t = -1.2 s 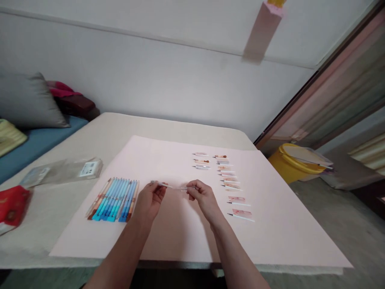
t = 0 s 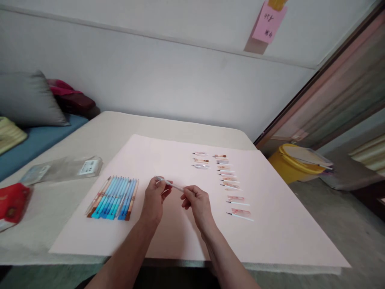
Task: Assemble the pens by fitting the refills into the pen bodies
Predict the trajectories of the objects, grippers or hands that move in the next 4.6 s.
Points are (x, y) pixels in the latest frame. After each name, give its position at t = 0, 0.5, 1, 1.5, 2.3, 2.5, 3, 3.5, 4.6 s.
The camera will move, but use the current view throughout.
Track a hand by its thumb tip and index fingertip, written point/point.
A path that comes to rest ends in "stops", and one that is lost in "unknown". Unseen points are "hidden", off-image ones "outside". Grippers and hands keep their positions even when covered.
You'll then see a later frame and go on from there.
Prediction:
white pen barrel: (178, 188) (178, 189) (179, 194) (177, 187) (174, 190) (173, 192) (174, 192) (175, 192) (169, 195)
left hand: (165, 180)/(165, 181) (166, 180)/(165, 181) (167, 180)/(166, 180) (166, 180)/(166, 180) (163, 178)/(161, 174) (162, 178)/(161, 175) (164, 180)/(158, 173) (165, 179)/(161, 174) (159, 176)/(161, 176)
right hand: (184, 189)/(183, 192) (185, 189)/(183, 193) (186, 187)/(181, 196) (183, 190)/(181, 197) (180, 191)/(178, 203) (179, 192)/(178, 204) (180, 191)/(178, 203) (181, 192)/(178, 204) (174, 199)/(172, 207)

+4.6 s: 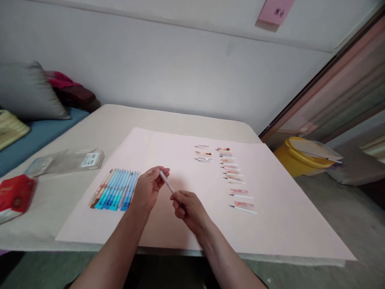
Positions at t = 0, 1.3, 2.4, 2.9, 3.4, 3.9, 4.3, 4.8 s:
white pen front section with refill: (161, 173) (160, 174) (165, 173) (166, 173) (152, 178) (141, 182) stops
white pen barrel: (170, 188) (170, 188) (173, 188) (172, 190) (155, 195) (136, 200) stops
left hand: (160, 168)/(162, 169) (160, 168)/(159, 169) (171, 175)/(170, 179) (169, 175)/(169, 181) (146, 182)/(148, 180) (172, 195)/(169, 181) (167, 193)/(162, 181) (168, 193)/(163, 180)
right hand: (175, 191)/(173, 199) (175, 193)/(173, 200) (177, 191)/(174, 197) (173, 194)/(171, 199) (179, 192)/(178, 190) (184, 189)/(183, 188) stops

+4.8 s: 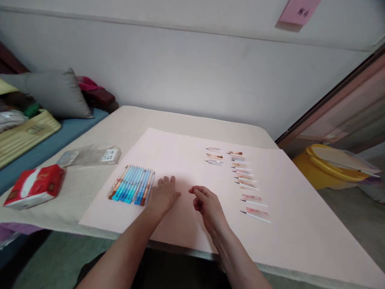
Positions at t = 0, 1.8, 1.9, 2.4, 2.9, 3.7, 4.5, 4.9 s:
pale lavender pen grip section: (210, 161) (210, 161) (210, 161) (210, 161) (210, 161) (212, 160) (194, 196) (196, 196)
pale lavender pen barrel: (218, 161) (218, 161) (218, 161) (218, 161) (218, 161) hidden (196, 192) (200, 191)
thin white refill with dark tip: (215, 165) (215, 165) (215, 165) (215, 165) (215, 165) hidden (195, 194) (197, 193)
right hand: (195, 190)/(193, 189) (195, 191)/(193, 191) (194, 191)/(193, 191) (194, 189)/(191, 190) (215, 178)/(213, 171) (217, 164)/(217, 164) (200, 193)/(202, 193) (208, 191)/(207, 192)

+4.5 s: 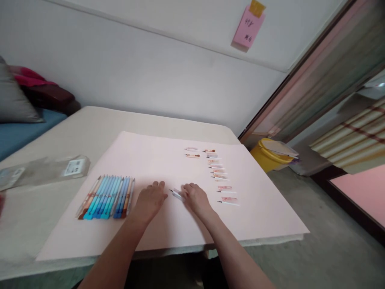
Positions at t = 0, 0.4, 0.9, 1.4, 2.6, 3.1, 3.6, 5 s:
pale lavender pen grip section: (177, 196) (180, 195) (179, 195) (174, 199) (157, 184) (151, 181) (154, 181) (158, 181)
thin white refill with dark tip: (178, 193) (180, 193) (180, 193) (178, 193) (181, 194) (169, 193) (171, 192) (171, 186)
left hand: (166, 193)/(164, 186) (168, 195)/(165, 191) (165, 190)/(170, 189) (175, 199)/(174, 198) (157, 183)/(157, 182) (151, 179)/(150, 179) (155, 178)/(155, 178) (161, 181)/(160, 182)
right hand: (183, 192)/(185, 191) (190, 188)/(189, 190) (189, 195)/(188, 196) (184, 197)/(182, 194) (188, 198)/(187, 197) (180, 198)/(178, 200) (181, 198)/(179, 201) (195, 183)/(195, 186)

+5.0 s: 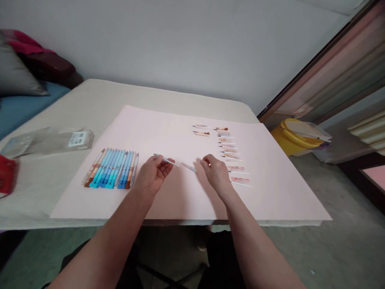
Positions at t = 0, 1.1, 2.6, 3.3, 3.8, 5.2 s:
pale lavender pen grip section: (161, 157) (151, 153) (160, 154) stops
pale lavender pen barrel: (188, 167) (181, 165) (176, 166) (177, 166) (174, 166) (174, 166)
thin white refill with dark tip: (174, 163) (166, 160) hidden hidden hidden hidden
left hand: (164, 157)/(162, 158) (154, 151)/(152, 152) (165, 152)/(163, 155) (166, 152)/(165, 155) (167, 153)/(164, 150) (165, 152)/(160, 147)
right hand: (202, 161)/(201, 164) (188, 171)/(186, 170) (182, 170)/(178, 168) (181, 168)/(178, 172) stops

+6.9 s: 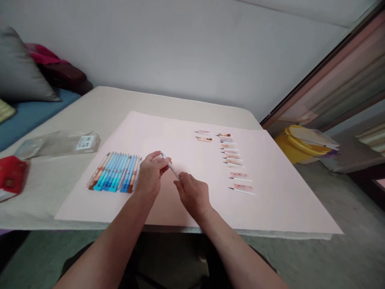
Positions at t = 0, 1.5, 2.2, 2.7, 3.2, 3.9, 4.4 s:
pale lavender pen grip section: (165, 159) (146, 169) (141, 165) stops
pale lavender pen barrel: (176, 173) (148, 182) (139, 181) stops
left hand: (168, 158)/(161, 151) (198, 192)/(202, 193) (200, 199)/(201, 197) stops
right hand: (176, 181)/(178, 179) (149, 189)/(147, 185) (141, 185)/(139, 182) (141, 185)/(138, 186) (142, 187)/(140, 188) (142, 188)/(136, 186) (139, 190)/(137, 190)

